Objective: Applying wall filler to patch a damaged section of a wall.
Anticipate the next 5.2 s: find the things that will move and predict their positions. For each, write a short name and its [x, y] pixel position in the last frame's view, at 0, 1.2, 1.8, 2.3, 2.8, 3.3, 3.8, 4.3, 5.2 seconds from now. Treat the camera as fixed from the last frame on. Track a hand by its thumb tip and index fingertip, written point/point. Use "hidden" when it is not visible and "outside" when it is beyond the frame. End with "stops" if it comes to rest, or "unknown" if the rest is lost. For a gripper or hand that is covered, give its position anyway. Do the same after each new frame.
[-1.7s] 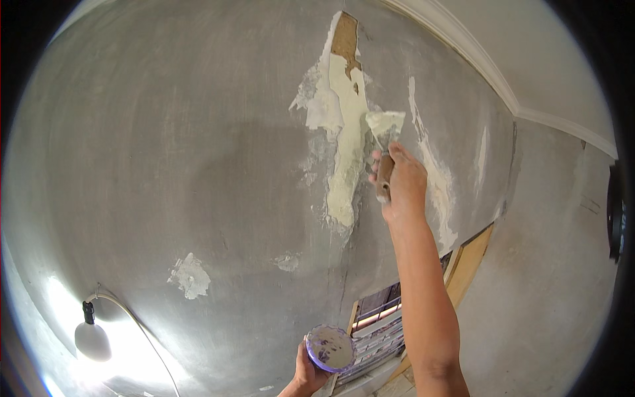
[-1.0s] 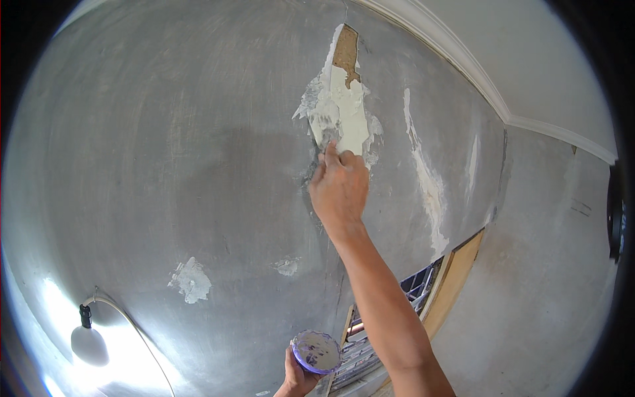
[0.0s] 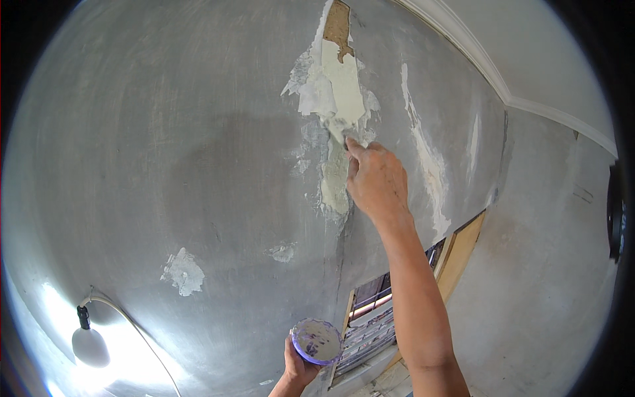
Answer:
purple bowl of filler: [316, 341] [292, 329] [292, 328] [279, 335] [291, 331] [290, 332] [293, 335] [299, 332] [317, 344]
putty knife: [343, 137] [331, 39] [286, 61] [306, 19] [309, 56] [309, 87] [306, 56] [345, 204] [333, 329]
left hand: [288, 332]/[318, 326] [260, 323]/[289, 313] [259, 322]/[289, 311] [248, 329]/[276, 317] [259, 325]/[289, 314] [258, 326]/[288, 316] [261, 328]/[290, 318] [267, 325]/[297, 315] [284, 333]/[313, 328]
right hand: [357, 160]/[352, 144] [331, 57]/[338, 47] [286, 87]/[296, 68] [324, 33]/[320, 21] [343, 60]/[333, 60] [333, 96]/[329, 92] [334, 63]/[332, 65] [366, 224]/[358, 209] [354, 339]/[344, 332]

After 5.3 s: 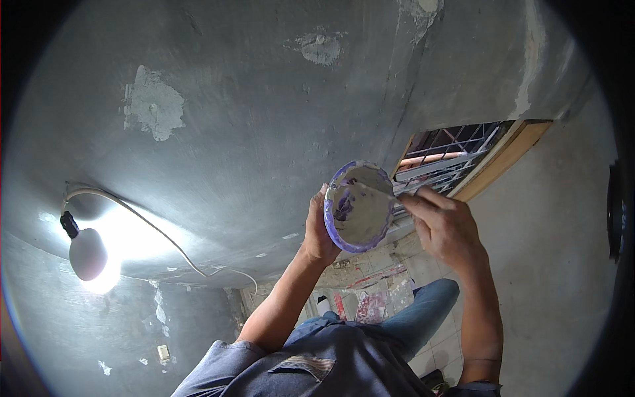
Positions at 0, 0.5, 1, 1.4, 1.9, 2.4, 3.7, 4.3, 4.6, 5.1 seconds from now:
purple bowl of filler: [358, 206] [358, 208] [355, 211] [358, 218] [363, 225] [362, 222] [359, 225] [374, 216] [372, 218] [369, 205]
putty knife: [385, 195] [371, 229] [382, 219] [364, 241] [383, 225] [394, 222] [375, 255] [458, 122] hidden hidden
left hand: [319, 186]/[357, 181] [316, 199]/[350, 188] [312, 204]/[343, 189] [332, 197]/[364, 191] [331, 196]/[367, 197] [331, 194]/[366, 195] [330, 230]/[348, 196] [341, 196]/[379, 188] [342, 199]/[380, 191] [338, 191]/[369, 179]
right hand: [413, 218]/[403, 204] [395, 249]/[389, 235] [395, 238]/[392, 227] [387, 253]/[383, 243] [408, 244]/[401, 230] [421, 248]/[408, 224] [379, 274]/[385, 259] [472, 167]/[471, 139] unknown

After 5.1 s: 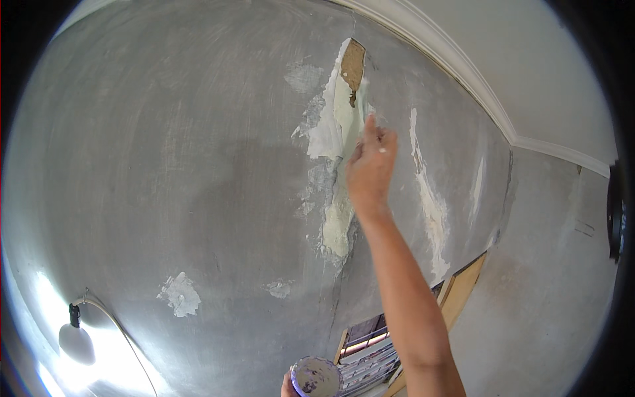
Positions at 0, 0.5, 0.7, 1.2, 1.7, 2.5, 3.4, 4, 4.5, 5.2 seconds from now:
purple bowl of filler: [316, 378] [299, 376] [299, 377] [300, 381] [303, 384] [297, 371] outside outside outside outside
putty knife: [368, 116] [323, 135] [367, 113] [353, 147] [352, 140] [354, 298] outside outside outside outside
left hand: [291, 370]/[314, 362] [275, 367]/[300, 360] unknown
right hand: [364, 146]/[371, 116] [326, 169]/[332, 142] [364, 152]/[367, 122] [366, 184]/[361, 156] [373, 168]/[363, 143] [373, 328]/[366, 302] outside/[366, 396] outside outside outside

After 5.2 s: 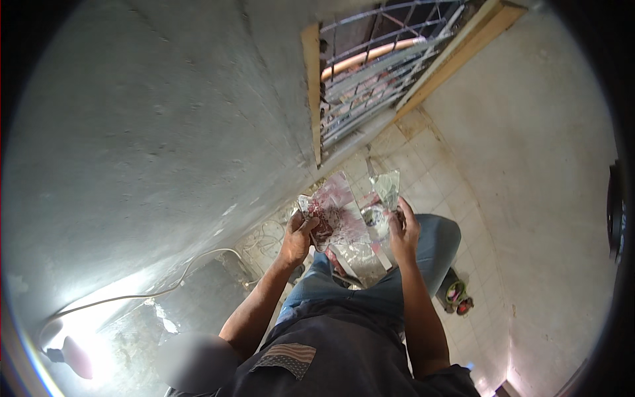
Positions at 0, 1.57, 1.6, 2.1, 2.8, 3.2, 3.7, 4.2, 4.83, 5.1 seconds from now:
putty knife: [389, 197] [401, 234] [399, 233] [389, 229] [504, 164] hidden hidden hidden hidden hidden
pink-stained flat scraper plate: [332, 210] [303, 181] [306, 179] [348, 251] [261, 217] [304, 204] [310, 184] [299, 179] [300, 195] [307, 201]
left hand: [315, 221]/[320, 212] [291, 179]/[283, 156] [292, 180]/[282, 155] [311, 231]/[309, 217] [260, 202]/[263, 191] [286, 201]/[272, 176] [286, 197]/[274, 168] [272, 197]/[262, 170] [275, 205]/[261, 179] [280, 207]/[269, 183]
right hand: [391, 216]/[398, 201] [422, 260]/[423, 222] [417, 261]/[416, 223] [410, 257]/[403, 215] [536, 222]/[503, 137] unknown

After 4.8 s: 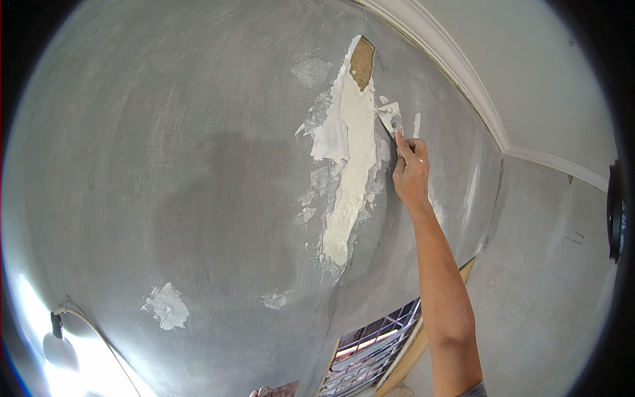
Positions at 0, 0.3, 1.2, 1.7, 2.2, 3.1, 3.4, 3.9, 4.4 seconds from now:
putty knife: [393, 122] [380, 102] [393, 108] [397, 108] [385, 206] [378, 388] outside outside outside
pink-stained flat scraper plate: [283, 390] [285, 392] outside outside outside outside outside outside outside
left hand: outside/[263, 388] outside/[266, 391] outside/[268, 395] outside outside outside outside outside outside
right hand: [403, 154]/[395, 128] [397, 141]/[386, 113] [406, 143]/[399, 117] [417, 146]/[406, 120] [401, 240]/[394, 214] outside/[391, 388] outside outside outside

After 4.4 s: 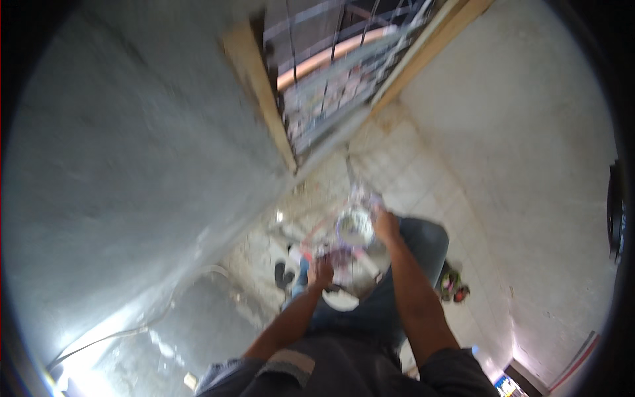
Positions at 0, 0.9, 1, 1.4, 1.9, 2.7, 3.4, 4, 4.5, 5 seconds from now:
purple bowl of filler: [354, 226] [326, 183] [322, 177] [300, 203] [291, 189] [316, 218] [327, 215] [290, 303] [288, 241] [295, 216]
putty knife: [373, 201] [373, 186] [372, 183] [372, 167] [454, 169] [370, 155] [391, 210] [340, 258] [370, 282] [350, 284]
pink-stained flat scraper plate: [339, 262] hidden hidden hidden [338, 293] stops
left hand: [302, 266]/[298, 263] [291, 197]/[310, 184] [281, 194]/[310, 179] [251, 180]/[294, 153] [178, 148]/[287, 96] [227, 169]/[323, 138] [252, 179]/[329, 142] [230, 347]/[251, 153] [291, 266]/[265, 209] [218, 216]/[255, 165]
right hand: [342, 213]/[348, 204] [358, 186]/[360, 185] [355, 185]/[358, 184] [373, 194]/[376, 184] [488, 224]/[505, 183] [443, 198]/[433, 158] [429, 247]/[431, 210] [363, 303]/[373, 274] [405, 318]/[419, 286] [392, 332]/[392, 311]

